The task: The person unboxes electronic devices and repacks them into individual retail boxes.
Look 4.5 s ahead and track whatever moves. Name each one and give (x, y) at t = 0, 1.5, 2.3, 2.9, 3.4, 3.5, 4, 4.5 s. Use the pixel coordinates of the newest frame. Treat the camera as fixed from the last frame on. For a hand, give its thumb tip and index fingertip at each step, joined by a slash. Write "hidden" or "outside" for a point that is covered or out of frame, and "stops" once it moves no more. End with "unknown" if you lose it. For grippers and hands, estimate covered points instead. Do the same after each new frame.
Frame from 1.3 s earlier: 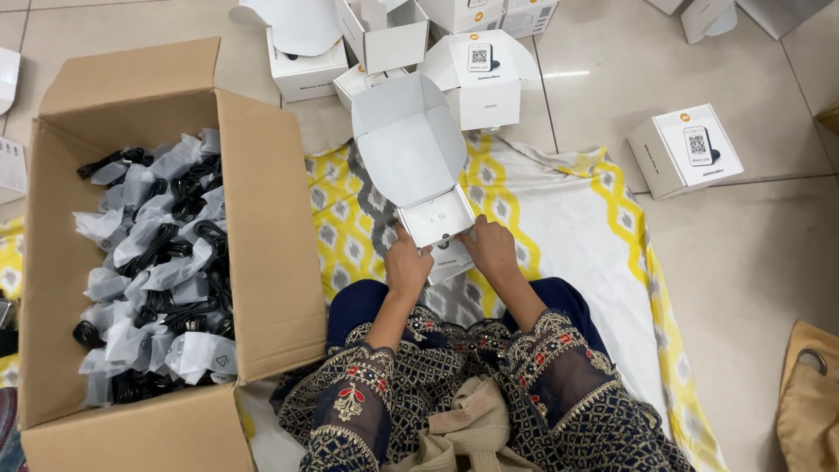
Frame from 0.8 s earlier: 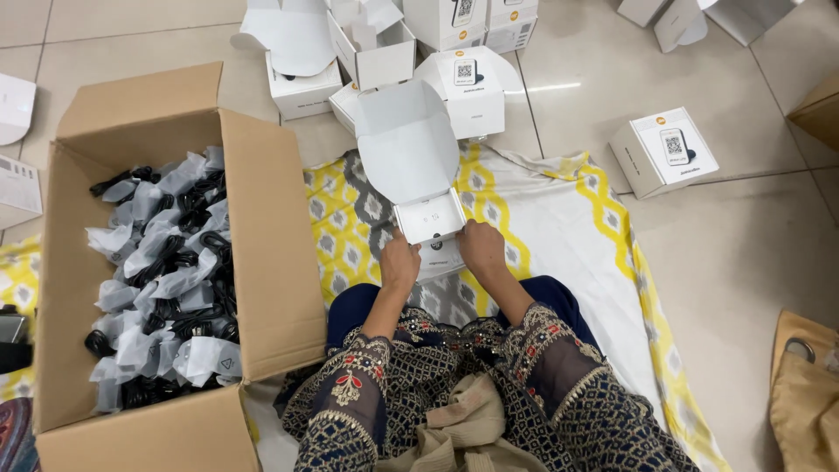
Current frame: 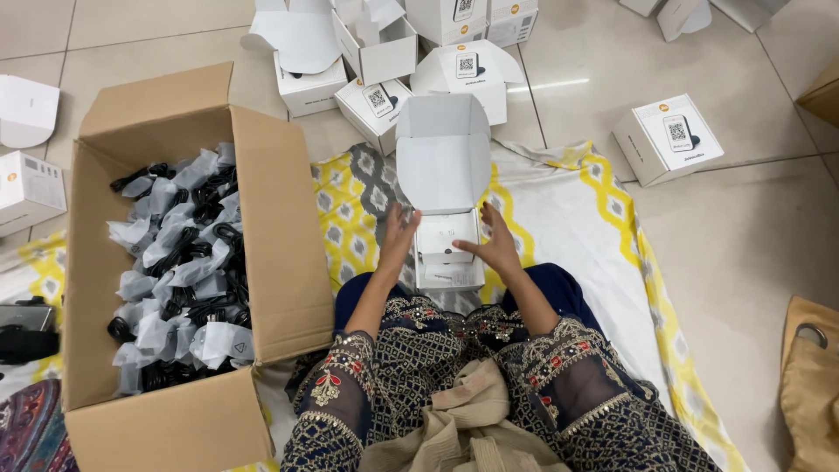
white retail box with QR code picture: (447, 241) (454, 255) (452, 261) (465, 214) (467, 206) (468, 205) (463, 190) (473, 184)
left hand: (429, 221)/(400, 204) (411, 219)/(418, 229) (436, 241)/(416, 238) (423, 182)/(436, 204) (426, 182)/(425, 190) (422, 182)/(431, 186) (419, 179)/(421, 188) (444, 187)/(433, 173)
right hand: (451, 249)/(487, 206) (493, 215)/(488, 227) (476, 247)/(488, 244) (509, 184)/(502, 190) (511, 179)/(500, 195) (513, 176)/(501, 192) (485, 188)/(499, 190) (494, 190)/(501, 192)

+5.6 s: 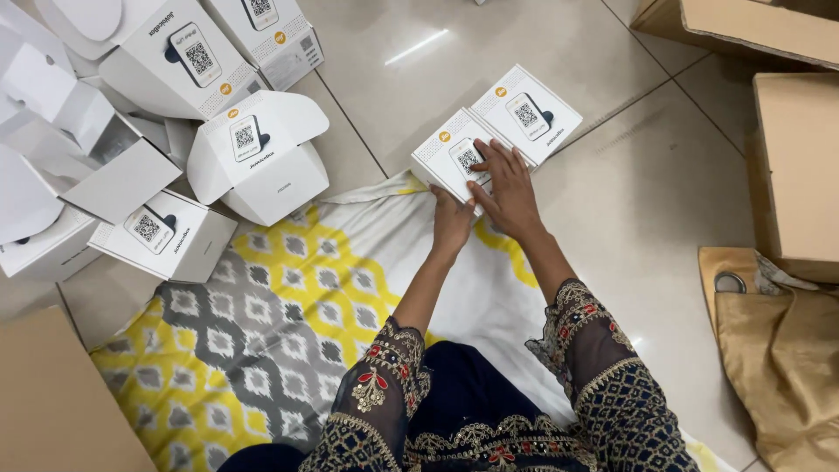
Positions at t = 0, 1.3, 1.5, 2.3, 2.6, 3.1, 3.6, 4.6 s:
white retail box with QR code picture: (459, 157) (469, 130) (470, 128) (471, 136) stops
white retail box with QR code picture: (527, 115) (532, 86) (537, 83) (535, 92) stops
white retail box with rounded lid flaps: (262, 157) (262, 157) (262, 157) (262, 148) (278, 209) (315, 321) (310, 318) (312, 301)
left hand: (473, 198)/(441, 176) (460, 169)/(437, 142) (457, 173)/(442, 149) (230, 180)/(218, 170) (248, 264)/(220, 245) (266, 387)/(266, 365) (239, 382)/(266, 360) (318, 331)/(290, 283)
right hand: (469, 183)/(480, 139) (475, 146)/(529, 126) (477, 142)/(537, 124) (271, 154)/(287, 124) (297, 240)/(311, 197) (334, 379)/(342, 330) (341, 379)/(357, 332) (312, 399)/(313, 390)

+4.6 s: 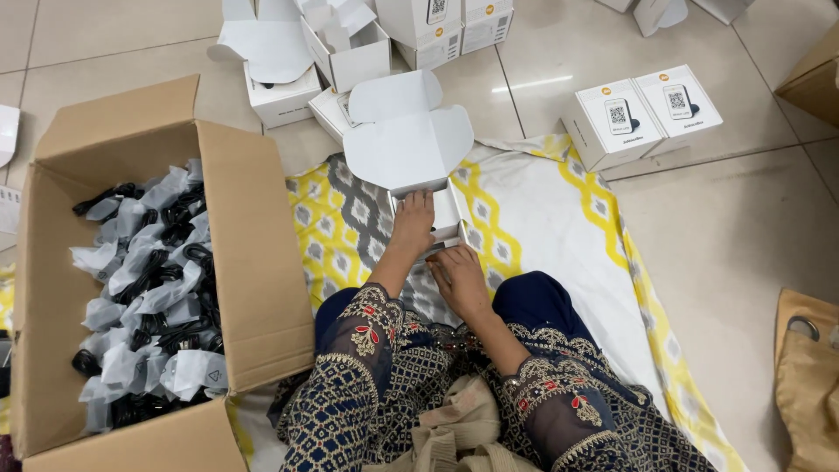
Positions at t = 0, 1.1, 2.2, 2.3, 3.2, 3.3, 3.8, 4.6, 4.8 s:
right hand: (431, 267)/(433, 262) (435, 264)/(461, 220) (434, 261)/(464, 222) (435, 262)/(463, 222) (435, 261)/(457, 222) (435, 261)/(456, 222) (434, 262)/(457, 223) (435, 263)/(447, 245) (433, 260)/(442, 250)

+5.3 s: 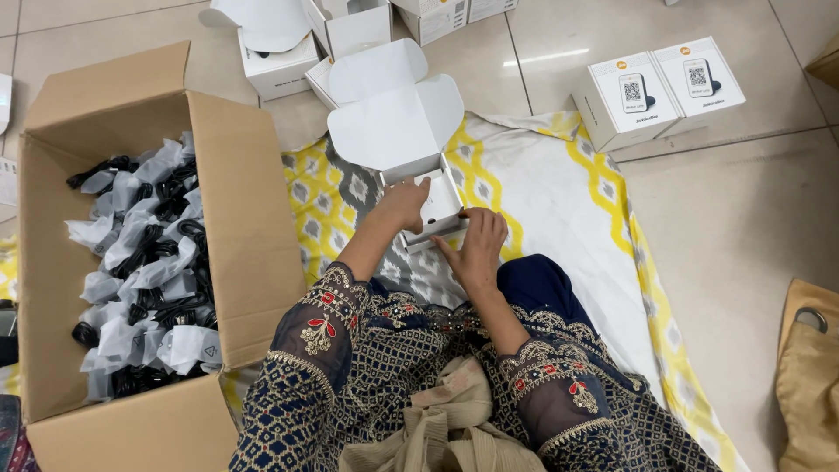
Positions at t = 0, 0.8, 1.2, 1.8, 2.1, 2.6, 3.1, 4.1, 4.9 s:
left hand: (414, 230)/(424, 178) (413, 232)/(425, 177) (411, 232)/(423, 175) (410, 231)/(422, 176) (410, 232)/(421, 174) (412, 230)/(425, 178) (410, 231)/(424, 177) (412, 222)/(425, 181) (405, 209)/(393, 189)
right hand: (434, 239)/(463, 213) (436, 240)/(471, 210) (438, 242)/(462, 219) (443, 244)/(462, 215) (439, 246)/(462, 212) (442, 242)/(464, 213) (447, 238)/(462, 214) (466, 243)/(462, 215) (453, 233)/(458, 214)

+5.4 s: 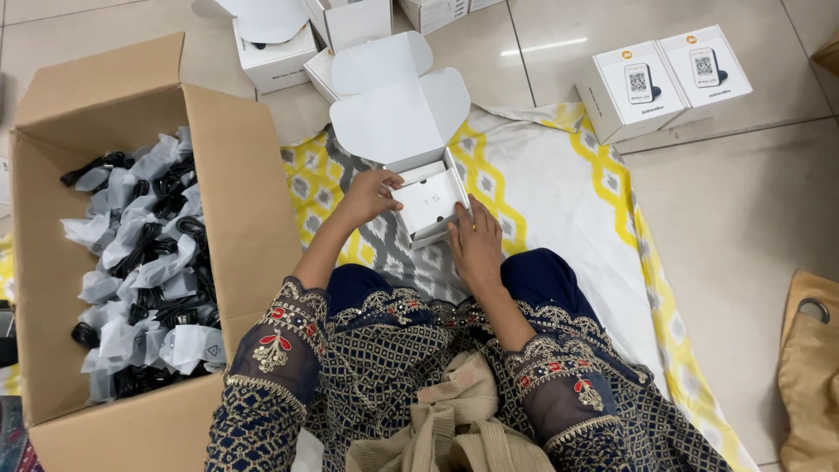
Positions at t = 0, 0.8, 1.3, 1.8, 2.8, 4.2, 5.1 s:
white retail box with rounded lid flaps: (429, 199) (427, 202) (427, 208) (427, 209) (425, 203) (439, 217) (433, 215)
left hand: (400, 209)/(402, 183) (409, 237)/(410, 201) (411, 249)/(404, 213) (410, 238)/(398, 211) (405, 235)/(404, 234) (431, 252)/(424, 239) (413, 222)/(418, 221)
right hand: (451, 228)/(459, 205) (456, 212)/(443, 194) (458, 215)/(446, 204) (457, 218)/(436, 191) (463, 228)/(445, 214) (450, 266)/(446, 239) (445, 268)/(440, 229)

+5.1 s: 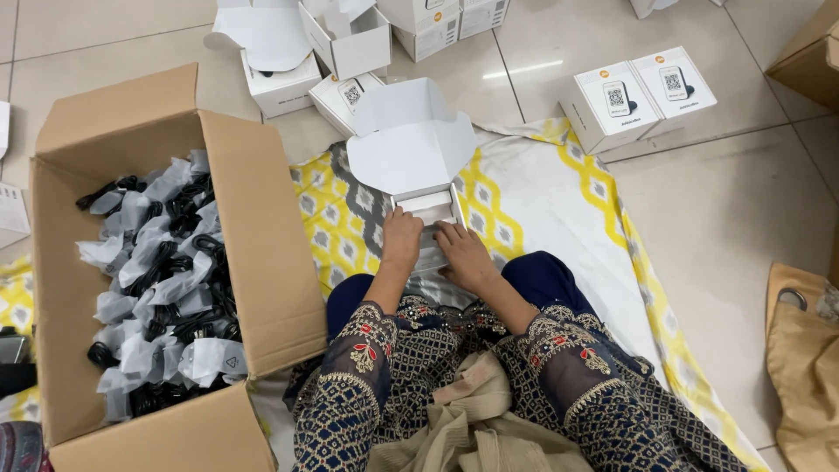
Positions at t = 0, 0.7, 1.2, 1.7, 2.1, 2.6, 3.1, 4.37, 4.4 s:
coiled black cable: hidden hidden (210, 255) (213, 225) (388, 186) (442, 219) (423, 232) (403, 234) (403, 234)
left hand: (410, 232)/(415, 231) (375, 220)/(374, 206) (216, 277)/(212, 250) (218, 234)/(212, 231) (372, 196)/(376, 185) (430, 225)/(432, 217) (413, 230)/(409, 229) (209, 297)/(173, 296) (213, 296)/(176, 295)
right hand: (443, 275)/(437, 237) (380, 270)/(391, 225) (226, 282)/(216, 260) (247, 259)/(216, 219) (388, 216)/(387, 180) (450, 224)/(452, 212) (431, 236)/(434, 228) (221, 282)/(223, 278) (220, 282)/(223, 278)

